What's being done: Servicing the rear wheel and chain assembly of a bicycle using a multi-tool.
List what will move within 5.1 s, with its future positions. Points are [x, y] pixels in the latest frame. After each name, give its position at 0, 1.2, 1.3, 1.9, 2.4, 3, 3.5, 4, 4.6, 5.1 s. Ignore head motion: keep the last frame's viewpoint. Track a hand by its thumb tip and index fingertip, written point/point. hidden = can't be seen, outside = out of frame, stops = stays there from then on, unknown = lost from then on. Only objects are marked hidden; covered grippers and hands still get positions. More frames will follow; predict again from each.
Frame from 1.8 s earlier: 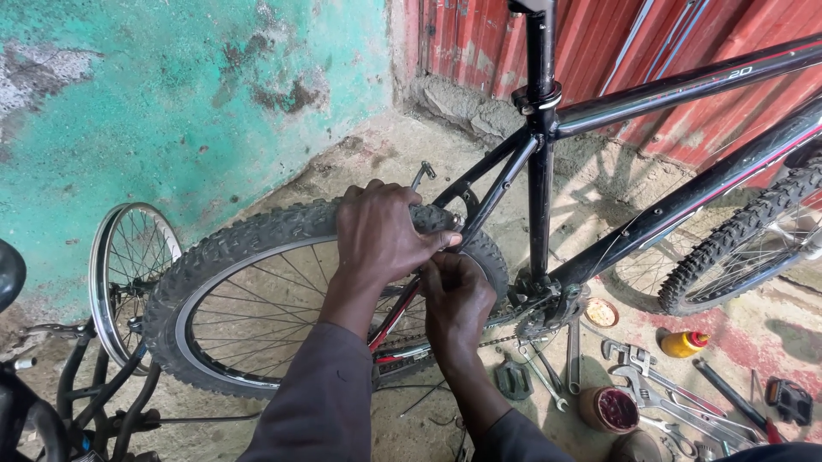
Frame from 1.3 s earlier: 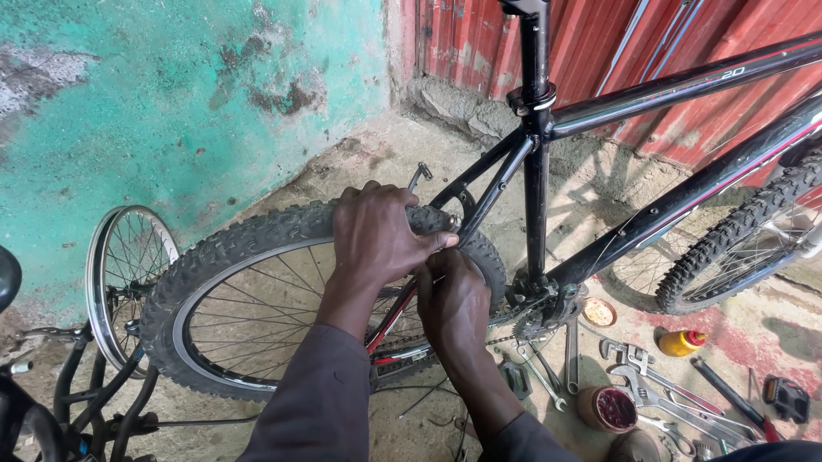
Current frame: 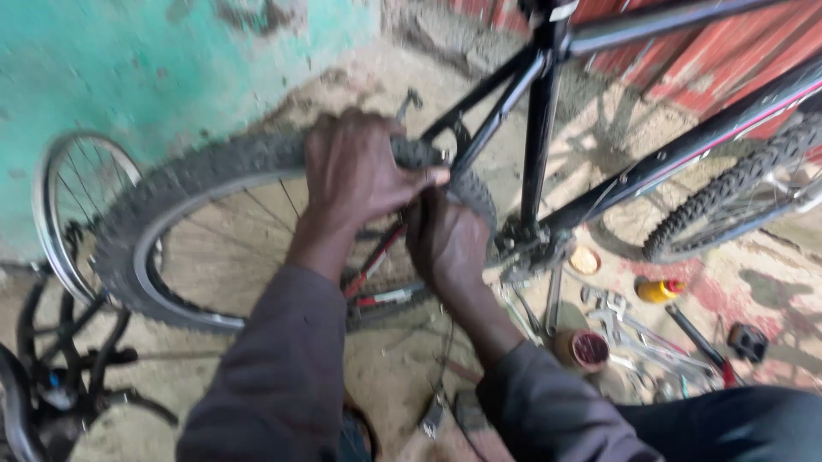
dark folding hex multi-tool: [433, 413] hidden hidden [442, 261] [434, 255] [429, 256] [424, 267] [416, 275] [426, 273] [494, 156]
left hand: [438, 172]/[402, 135] [444, 168]/[404, 129] [448, 168]/[403, 128] [456, 169]/[402, 134] [456, 170]/[402, 138] [456, 171]/[403, 137] [456, 170]/[403, 137] [457, 170]/[401, 138] [458, 169]/[401, 139] [444, 177]/[405, 141]

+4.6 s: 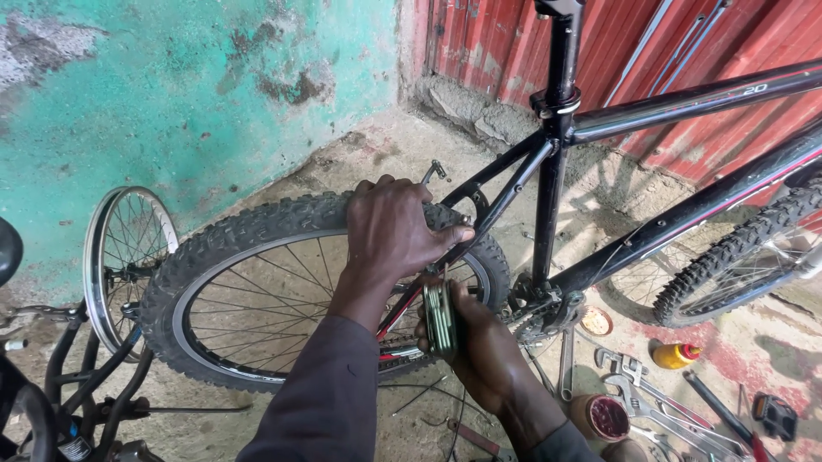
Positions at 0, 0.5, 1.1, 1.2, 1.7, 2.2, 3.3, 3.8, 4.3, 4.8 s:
dark folding hex multi-tool: [441, 318] [500, 220] [492, 226] [493, 224] [489, 228] [493, 233] [407, 416] [441, 330] [437, 313] [436, 312]
left hand: [469, 225]/[418, 197] [457, 232]/[422, 199] [416, 225]/[403, 234] [397, 248]/[389, 273] [431, 236]/[432, 254] [430, 242]/[431, 257] [425, 244]/[437, 245] [427, 244]/[444, 245] [429, 241]/[443, 248] [430, 240]/[445, 253]
right hand: [465, 278]/[459, 274] [464, 215]/[476, 204] [459, 221]/[470, 217] [457, 221]/[470, 218] [457, 222]/[468, 222] [463, 225]/[468, 225] [416, 371]/[399, 377] [454, 289]/[428, 305] [449, 272]/[427, 285] [451, 267]/[429, 283]

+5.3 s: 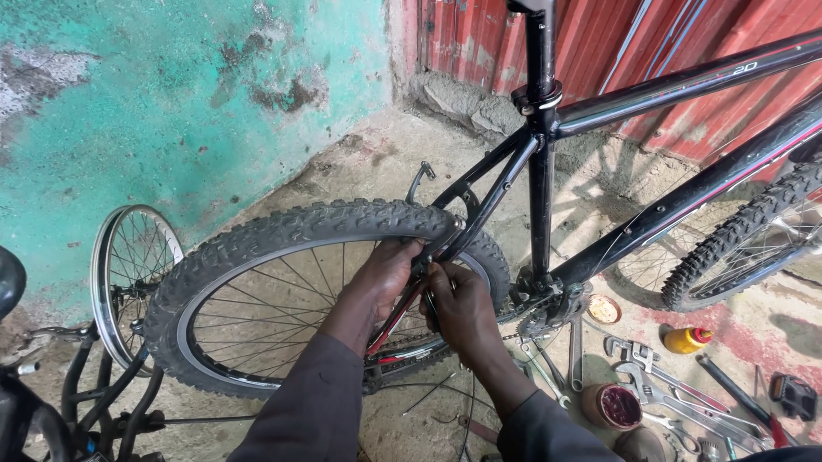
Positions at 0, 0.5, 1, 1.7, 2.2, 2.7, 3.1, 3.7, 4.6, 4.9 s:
dark folding hex multi-tool: [432, 305] [435, 315] [438, 325] [431, 316] [430, 315] [430, 312] [427, 311] hidden hidden hidden
black V-brake arm: [439, 244] [441, 241] [442, 242] [442, 244] [444, 243] [443, 243] [441, 263] [434, 278] stops
left hand: [418, 240]/[426, 247] [418, 241]/[424, 248] [419, 243]/[432, 254] [424, 240]/[441, 245] [422, 243]/[428, 258] [425, 243]/[430, 256] [421, 248]/[425, 253] [416, 243]/[423, 265] [433, 251]/[431, 257] [427, 250]/[427, 256]
right hand: [434, 266]/[421, 294] [420, 274]/[432, 279] [438, 287]/[413, 289] [444, 269]/[417, 287] [444, 270]/[421, 285] [436, 269]/[420, 293] [427, 281]/[422, 314] [421, 285]/[410, 315] [420, 288]/[402, 307] [411, 298]/[408, 321]

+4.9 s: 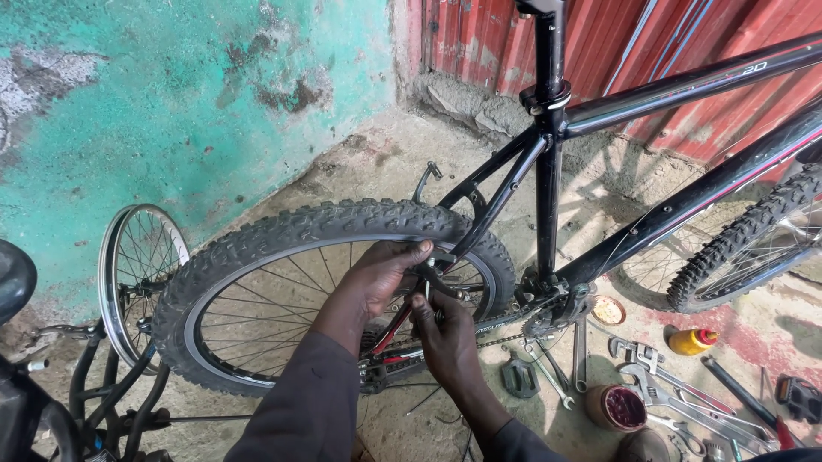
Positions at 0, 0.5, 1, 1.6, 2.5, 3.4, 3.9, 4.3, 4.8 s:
dark folding hex multi-tool: hidden [485, 294] [489, 264] [492, 255] [494, 239] stops
black V-brake arm: [437, 284] [443, 279] [440, 270] [442, 261] [443, 249] stops
left hand: [431, 251]/[431, 257] [433, 248]/[433, 252] [432, 249]/[427, 258] [429, 245]/[423, 260] [425, 245]/[424, 270] stops
right hand: [415, 299]/[412, 322] [445, 287]/[481, 257] [449, 279]/[492, 212] [456, 255]/[490, 217] [456, 228]/[487, 196] stops

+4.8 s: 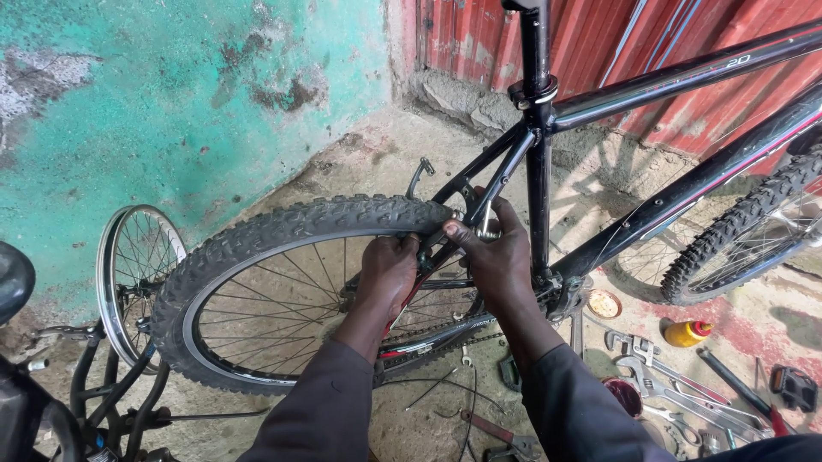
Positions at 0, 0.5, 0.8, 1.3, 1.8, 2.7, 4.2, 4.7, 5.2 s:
left hand: [415, 242]/[415, 264] [416, 243]/[414, 267] [415, 245]/[413, 269] [418, 276]/[409, 264] [423, 264]/[417, 250] [409, 242]/[410, 270] [417, 241]/[415, 264] stops

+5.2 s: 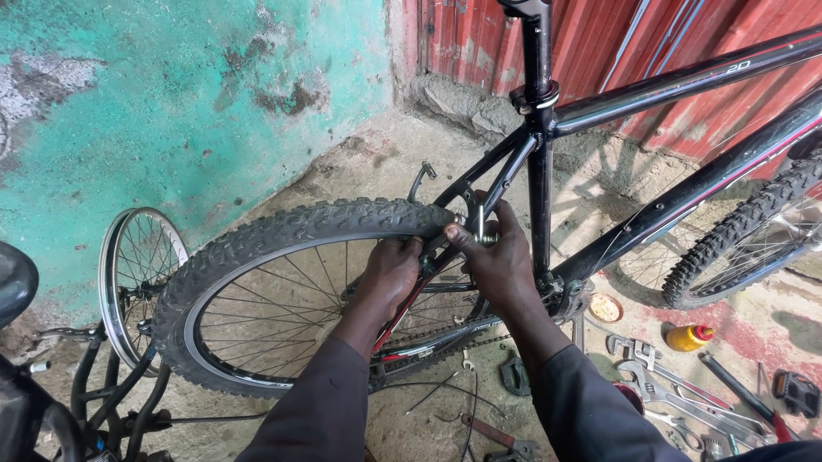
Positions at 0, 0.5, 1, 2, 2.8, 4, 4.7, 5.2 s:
dark folding hex multi-tool: [484, 236] [484, 232] [485, 236] [436, 308] [426, 324] [428, 350] [442, 299] [428, 321]
black V-brake arm: [438, 245] [444, 235] [450, 232] stops
left hand: [422, 244]/[421, 267] [433, 233]/[414, 204] [441, 243]/[413, 206] [451, 236]/[416, 207] stops
right hand: [448, 225]/[478, 194] [453, 222]/[480, 194] [451, 226]/[475, 202] [427, 290]/[423, 309] [437, 280]/[413, 284] [425, 311]/[411, 306] [428, 281]/[431, 299] [437, 276]/[423, 293]

